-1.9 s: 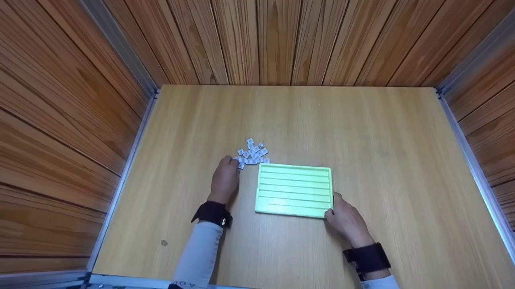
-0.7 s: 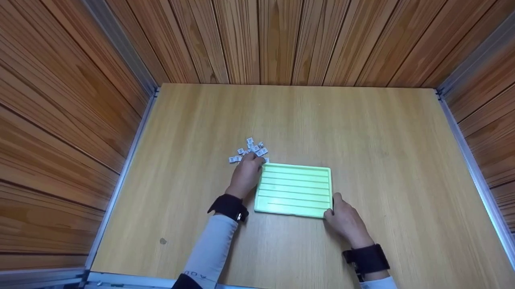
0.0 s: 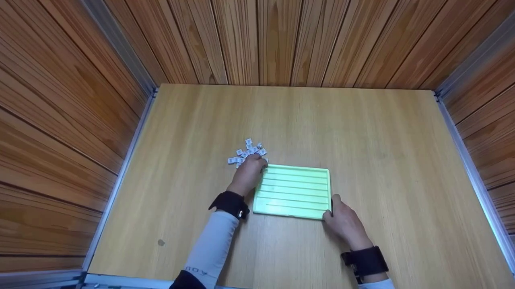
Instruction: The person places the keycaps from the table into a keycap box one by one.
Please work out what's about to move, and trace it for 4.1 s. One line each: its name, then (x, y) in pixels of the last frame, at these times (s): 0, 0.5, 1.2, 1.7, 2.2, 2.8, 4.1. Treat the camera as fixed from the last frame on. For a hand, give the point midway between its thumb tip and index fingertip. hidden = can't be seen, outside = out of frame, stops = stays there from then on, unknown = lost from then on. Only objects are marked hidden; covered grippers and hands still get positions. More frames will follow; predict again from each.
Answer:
left hand: (268, 169) (269, 171) (269, 170) (262, 166) (244, 161) (238, 161) (233, 162)

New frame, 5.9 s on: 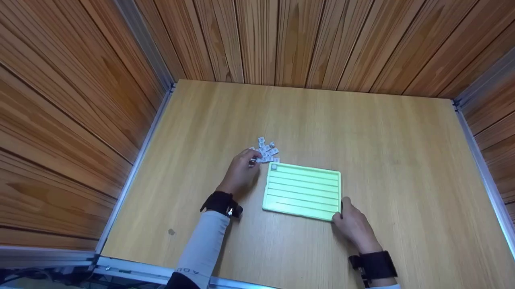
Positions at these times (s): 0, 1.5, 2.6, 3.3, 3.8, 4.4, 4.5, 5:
small white keycap: (253, 161) (265, 163) (277, 165) (281, 166) stops
left hand: (264, 161) (274, 166) (285, 167) stops

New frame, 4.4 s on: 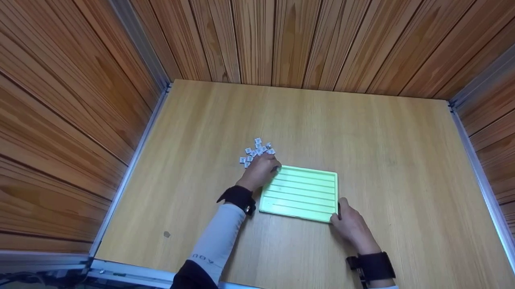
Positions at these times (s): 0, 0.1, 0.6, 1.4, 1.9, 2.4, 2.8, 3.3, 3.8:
left hand: (283, 170) (283, 170) (284, 171) (279, 167) (264, 162) (250, 161) (250, 161) stops

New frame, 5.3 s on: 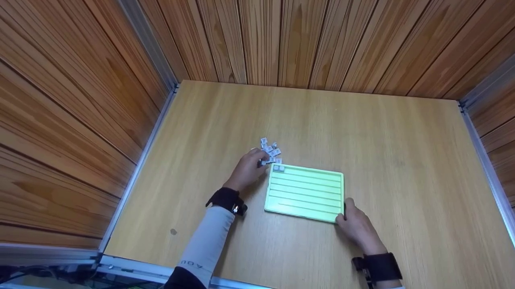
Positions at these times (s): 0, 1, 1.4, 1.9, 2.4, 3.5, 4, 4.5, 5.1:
small white keycap: (263, 162) (274, 164) (280, 164) (288, 167) stops
left hand: (272, 165) (284, 165) (289, 164) (294, 168) stops

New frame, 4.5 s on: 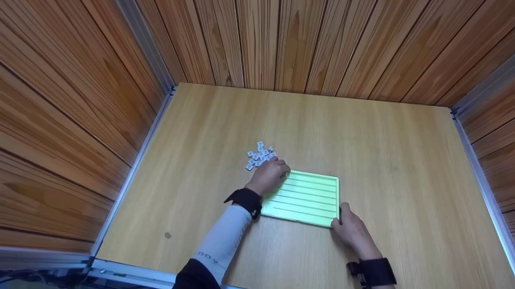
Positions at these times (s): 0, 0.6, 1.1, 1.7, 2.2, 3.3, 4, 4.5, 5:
left hand: (290, 174) (289, 173) (279, 169) (261, 167) (255, 171) (255, 171) (258, 171) stops

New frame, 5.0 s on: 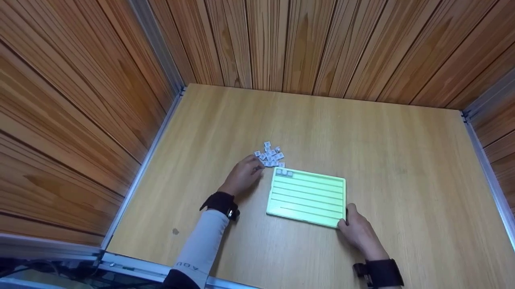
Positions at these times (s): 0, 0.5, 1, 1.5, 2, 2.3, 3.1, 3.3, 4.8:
small white keycap: (260, 167) (261, 169) (269, 167) (288, 170) (297, 173) stops
left hand: (267, 170) (269, 171) (277, 170) (294, 172) (301, 175) (302, 176) (301, 177) (301, 177) (271, 164)

